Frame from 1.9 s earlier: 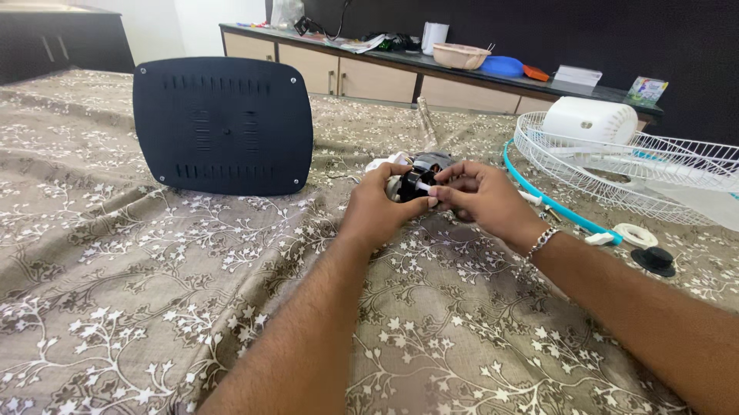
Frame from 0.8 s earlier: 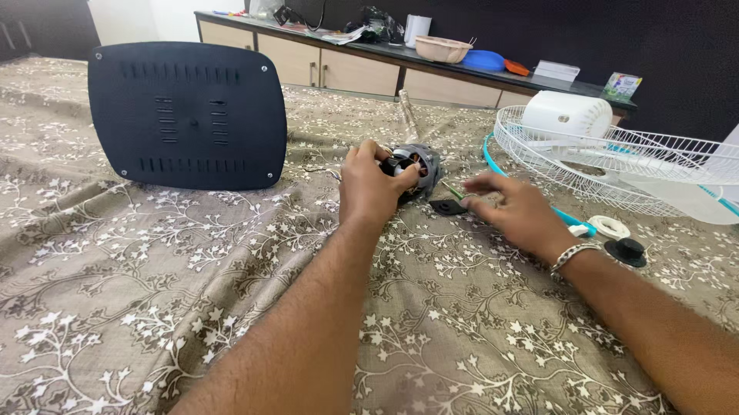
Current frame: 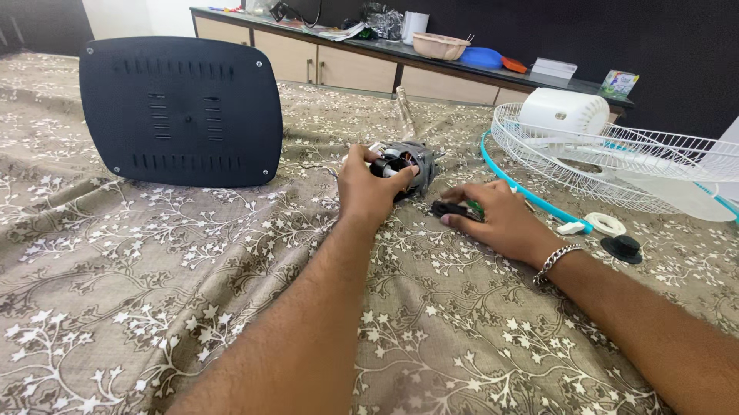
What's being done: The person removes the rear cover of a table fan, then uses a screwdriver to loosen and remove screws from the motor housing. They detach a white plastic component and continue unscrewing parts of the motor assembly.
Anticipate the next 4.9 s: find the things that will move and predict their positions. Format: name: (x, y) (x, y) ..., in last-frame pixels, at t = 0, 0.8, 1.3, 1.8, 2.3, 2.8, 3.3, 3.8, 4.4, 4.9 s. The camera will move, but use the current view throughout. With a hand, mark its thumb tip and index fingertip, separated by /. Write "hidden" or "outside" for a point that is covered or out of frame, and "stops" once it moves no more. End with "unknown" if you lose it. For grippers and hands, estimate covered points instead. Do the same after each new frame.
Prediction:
grey fan motor: (410, 168) (433, 176) (427, 177) (436, 169) (441, 173) stops
black plastic gearbox cover: (449, 210) (466, 175) (457, 172) (438, 186) (419, 179) (412, 172) stops
left hand: (414, 172)/(376, 163) (446, 181)/(406, 166) (430, 168)/(392, 151) (434, 200)/(429, 176) (414, 190)/(413, 166) (409, 187)/(406, 153) (416, 192)/(412, 157) (416, 190)/(413, 165) stops
right hand: (445, 224)/(446, 201) (478, 179)/(473, 178) (471, 183)/(468, 175) (451, 200)/(449, 187) (446, 209)/(441, 182) (446, 210)/(448, 191) (450, 209)/(451, 191) (500, 173)/(504, 171) (536, 198)/(531, 191) (530, 206)/(525, 200)

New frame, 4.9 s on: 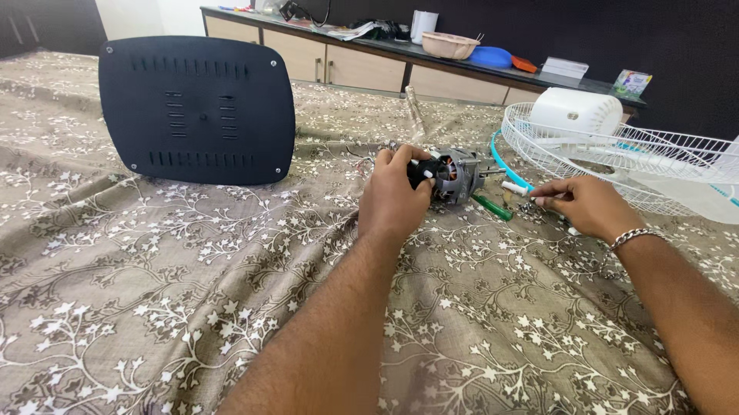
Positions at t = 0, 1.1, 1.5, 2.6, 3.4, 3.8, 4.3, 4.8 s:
right hand: (540, 206)/(535, 200) (538, 208)/(528, 205) (528, 214)/(529, 208) (483, 181)/(478, 178) (533, 168)/(524, 170) (529, 201)/(531, 196) (537, 201)/(542, 198) (541, 195)/(546, 194)

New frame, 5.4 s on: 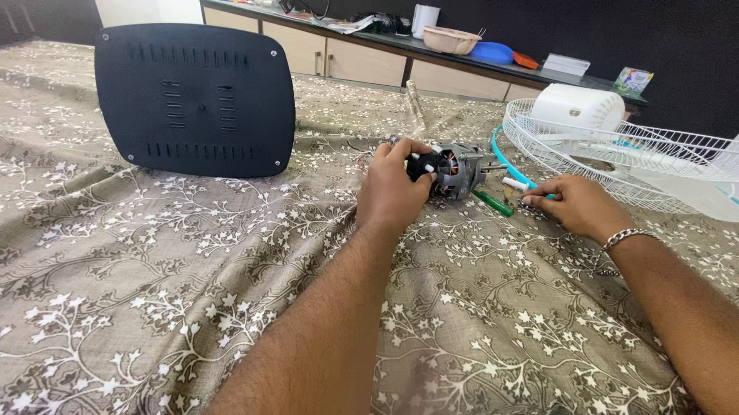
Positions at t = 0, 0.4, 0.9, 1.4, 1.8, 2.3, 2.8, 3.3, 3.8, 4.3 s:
green screwdriver: (491, 202) (491, 202) (491, 202) (491, 202) (491, 202) (491, 202) (491, 202) (491, 202) (477, 195) (547, 135)
right hand: (525, 205)/(528, 203) (528, 208)/(526, 206) (521, 205)/(523, 205) (526, 178)/(524, 176) (484, 170)/(472, 167) (451, 169)/(446, 166) (442, 164)/(457, 164) (507, 147)/(512, 161) (480, 207)/(491, 198) (519, 135)/(528, 137)

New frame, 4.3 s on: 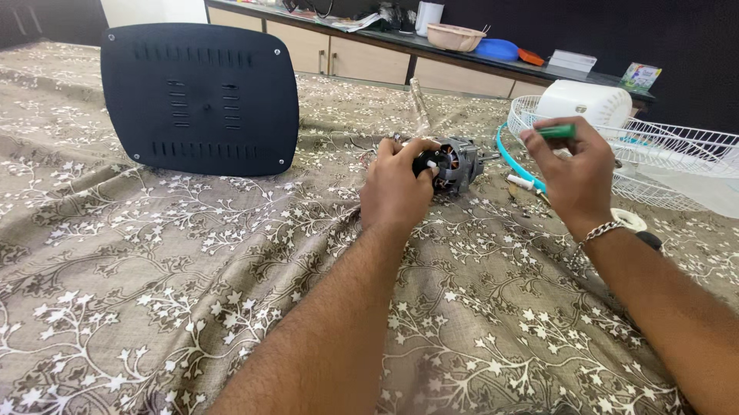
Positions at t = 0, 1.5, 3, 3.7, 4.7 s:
green screwdriver: (552, 133) (489, 174) stops
right hand: (524, 133)/(533, 135) (471, 172)/(491, 158) (467, 168)/(485, 154) (469, 171)/(486, 165) (465, 174)/(483, 167)

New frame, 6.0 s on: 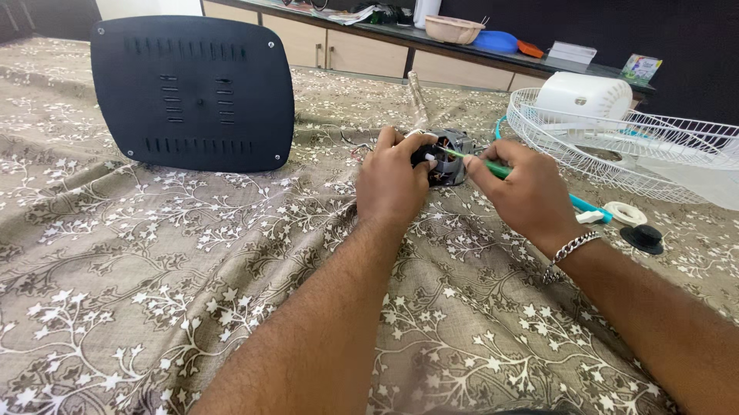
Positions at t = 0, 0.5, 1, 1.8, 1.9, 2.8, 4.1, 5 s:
green screwdriver: (490, 166) (489, 164) (482, 168) (484, 164) (489, 165) (485, 165) (480, 166) (558, 146)
right hand: (468, 164)/(483, 174) (461, 167)/(479, 161) (466, 171)/(485, 168) (467, 167)/(487, 164) (466, 163)/(486, 167) (467, 166)/(489, 170) (461, 163)/(471, 173) (535, 160)/(539, 166)

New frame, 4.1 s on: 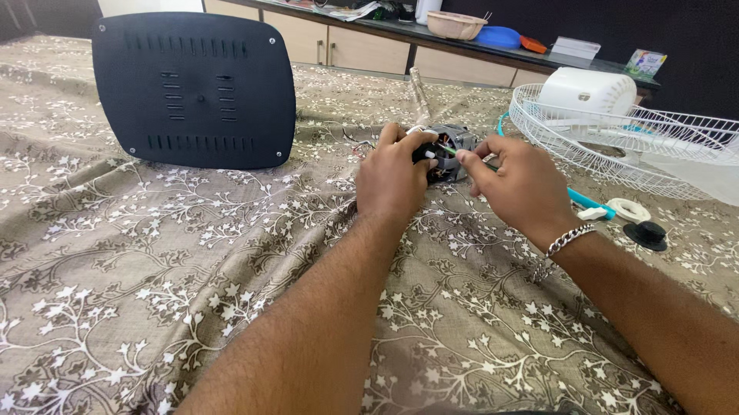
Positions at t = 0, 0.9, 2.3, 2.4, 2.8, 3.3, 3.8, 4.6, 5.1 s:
green screwdriver: (482, 163) (560, 142) (581, 152) (591, 150) (565, 155) (519, 174) (462, 164) (448, 165) (447, 169)
left hand: (433, 166)/(432, 140) (422, 159)/(426, 133) (421, 161)/(417, 130) (420, 162)/(416, 132) (419, 161)/(414, 133) (421, 177)/(425, 133) (412, 190)/(429, 133) (422, 185)/(435, 133) (425, 180)/(436, 131)
right hand: (463, 159)/(473, 170) (537, 156)/(541, 162) (560, 156)/(550, 166) (571, 130)/(552, 140) (566, 114)/(548, 125) (499, 160)/(487, 160) (446, 177)/(439, 176) (431, 175)/(424, 172) (432, 178)/(436, 176)

